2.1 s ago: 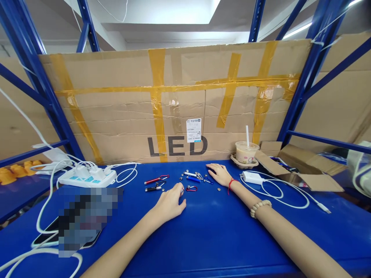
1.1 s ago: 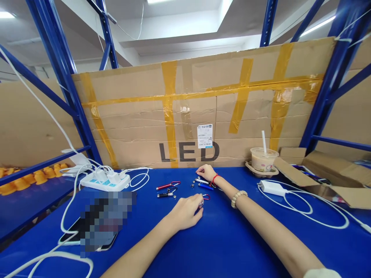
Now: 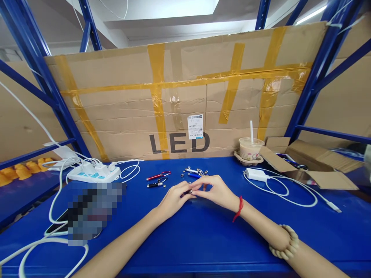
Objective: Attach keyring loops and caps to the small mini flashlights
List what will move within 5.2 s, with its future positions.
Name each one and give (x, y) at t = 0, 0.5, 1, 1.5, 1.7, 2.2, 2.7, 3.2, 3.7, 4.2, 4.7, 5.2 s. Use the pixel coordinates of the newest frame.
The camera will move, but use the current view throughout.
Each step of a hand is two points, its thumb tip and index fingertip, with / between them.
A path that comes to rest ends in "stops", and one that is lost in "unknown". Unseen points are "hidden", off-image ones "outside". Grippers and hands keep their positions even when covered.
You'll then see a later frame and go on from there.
left hand: (194, 193)/(198, 191) (193, 192)/(196, 188) (192, 190)/(193, 187) (192, 191)/(193, 186) (191, 191)/(192, 186) (189, 189)/(190, 188) stops
right hand: (191, 192)/(190, 188) (201, 183)/(201, 179) (216, 187)/(214, 184) (197, 198)/(192, 191) (196, 195)/(192, 196) (195, 185)/(193, 187) (192, 185)/(192, 186) (193, 189)/(191, 189) (193, 190)/(192, 191) (193, 193)/(190, 191) (206, 178)/(211, 181) (217, 187)/(214, 188)

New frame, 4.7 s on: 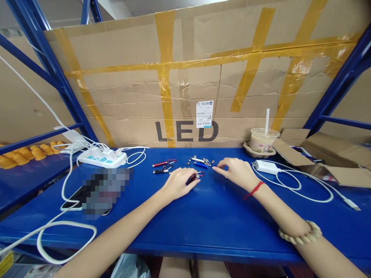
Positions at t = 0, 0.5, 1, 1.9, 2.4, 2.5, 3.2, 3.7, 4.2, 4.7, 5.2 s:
red mini flashlight body: (192, 178) (191, 178) (193, 177) (188, 172) (183, 167) (182, 167) (185, 170) hidden hidden hidden (186, 172)
left hand: (199, 180)/(196, 178) (200, 180)/(195, 176) (199, 181)/(196, 178) (194, 173)/(192, 173) (185, 165)/(184, 170) (186, 165)/(184, 169) (187, 171)/(186, 172) (194, 175)/(193, 179) (190, 170)/(190, 172) (188, 170)/(188, 173) (190, 175)/(188, 173)
right hand: (214, 166)/(218, 170) (224, 177)/(220, 177) (205, 173)/(200, 170) (209, 165)/(205, 163) (210, 169)/(204, 164) (210, 169)/(204, 164) (211, 170)/(206, 167) (201, 170)/(199, 169) (198, 175)/(193, 166) (198, 180)/(194, 178) (199, 177)/(195, 179)

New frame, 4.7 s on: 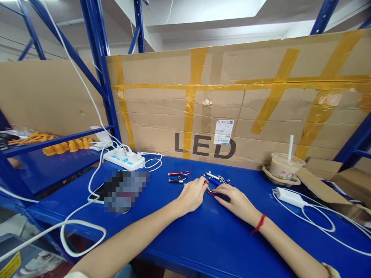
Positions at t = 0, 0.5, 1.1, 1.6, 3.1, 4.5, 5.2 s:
red carabiner keyring with cap: (212, 192) (214, 193) (216, 185) (217, 185) (213, 194) (218, 181) hidden
left hand: (206, 184)/(206, 187) (208, 189)/(206, 187) (212, 186)/(205, 185) (217, 190)/(208, 187) (212, 187)/(206, 190) (219, 193)/(208, 187) (219, 200)/(209, 193)
right hand: (216, 196)/(210, 193) (217, 193)/(212, 195) (219, 185)/(216, 186) (217, 188)/(215, 186) (213, 196)/(210, 198) (219, 185)/(213, 179) (216, 195)/(210, 193)

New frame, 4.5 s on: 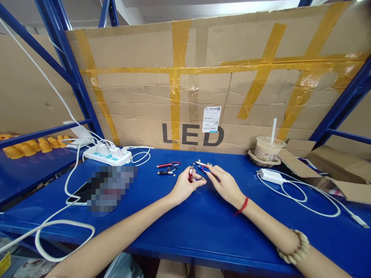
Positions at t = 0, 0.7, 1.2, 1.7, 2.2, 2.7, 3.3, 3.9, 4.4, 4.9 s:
red mini flashlight body: (191, 175) (194, 180) (197, 182) (196, 181) (197, 181) (198, 181) (200, 178) (198, 177) (181, 164) (182, 165)
red carabiner keyring with cap: (206, 169) hidden hidden hidden hidden hidden hidden hidden hidden (203, 178)
left hand: (207, 181)/(196, 176) (207, 187)/(197, 182) (209, 189)/(200, 184) (210, 188)/(199, 183) (211, 188)/(200, 183) (206, 183)/(200, 184) (203, 180)/(203, 181) (200, 177)/(201, 178) (185, 161)/(186, 166) (188, 163)/(188, 165)
right hand: (207, 173)/(202, 167) (204, 183)/(198, 181) (203, 186)/(199, 186) (203, 183)/(200, 185) (203, 184)/(203, 185) (206, 177)/(206, 179) (208, 177)/(206, 178) (202, 180)/(202, 179) (198, 196)/(191, 186) (190, 208)/(179, 196)

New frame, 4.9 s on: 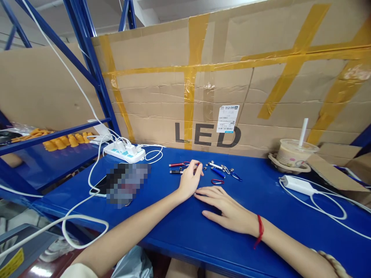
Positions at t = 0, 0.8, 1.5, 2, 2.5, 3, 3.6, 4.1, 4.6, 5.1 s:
red mini flashlight body: (196, 166) (214, 179) (210, 179) (214, 180) (214, 187) (214, 182) (217, 187) (217, 187) (218, 185) (218, 191)
left hand: (202, 164)/(202, 167) (217, 180)/(218, 180) (216, 181)/(213, 179) (217, 182)/(217, 181) (217, 189)/(218, 190) (218, 185)/(219, 185) (219, 190)/(220, 190) (219, 189)/(223, 187) (218, 186)/(221, 190) (220, 192)/(219, 195)
right hand: (204, 212)/(192, 197) (217, 192)/(213, 192) (220, 185)/(219, 186) (223, 179)/(220, 179) (223, 189)/(220, 190) (224, 182)/(221, 182) (223, 189)/(225, 191) (221, 187)/(227, 194) (227, 186)/(223, 187) (223, 192)/(228, 196)

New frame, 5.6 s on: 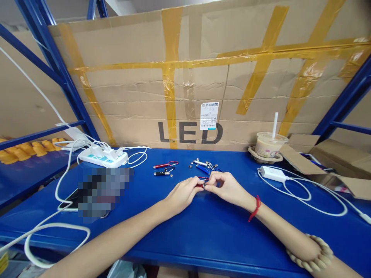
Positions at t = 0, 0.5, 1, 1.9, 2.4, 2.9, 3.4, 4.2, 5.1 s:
red mini flashlight body: (200, 186) (197, 177) (183, 173) (188, 178) (189, 179) (193, 176) (197, 176) (192, 178) (158, 180)
red carabiner keyring with cap: (203, 179) (202, 181) (201, 183) (203, 182) (203, 183) (206, 171) (201, 174) (198, 174) hidden
left hand: (202, 187)/(204, 187) (197, 178)/(201, 178) (190, 170)/(187, 173) (195, 176)/(191, 178) (197, 177)/(192, 180) (198, 176)/(198, 179) (200, 180)/(201, 185) (197, 178)/(196, 181) (172, 179)/(182, 169)
right hand: (204, 185)/(210, 190) (204, 179)/(205, 178) (205, 184)/(203, 185) (200, 185)/(196, 183) (201, 184)/(199, 187) (208, 173)/(200, 168) (204, 178)/(196, 170) (202, 180)/(195, 172) (206, 179)/(201, 173)

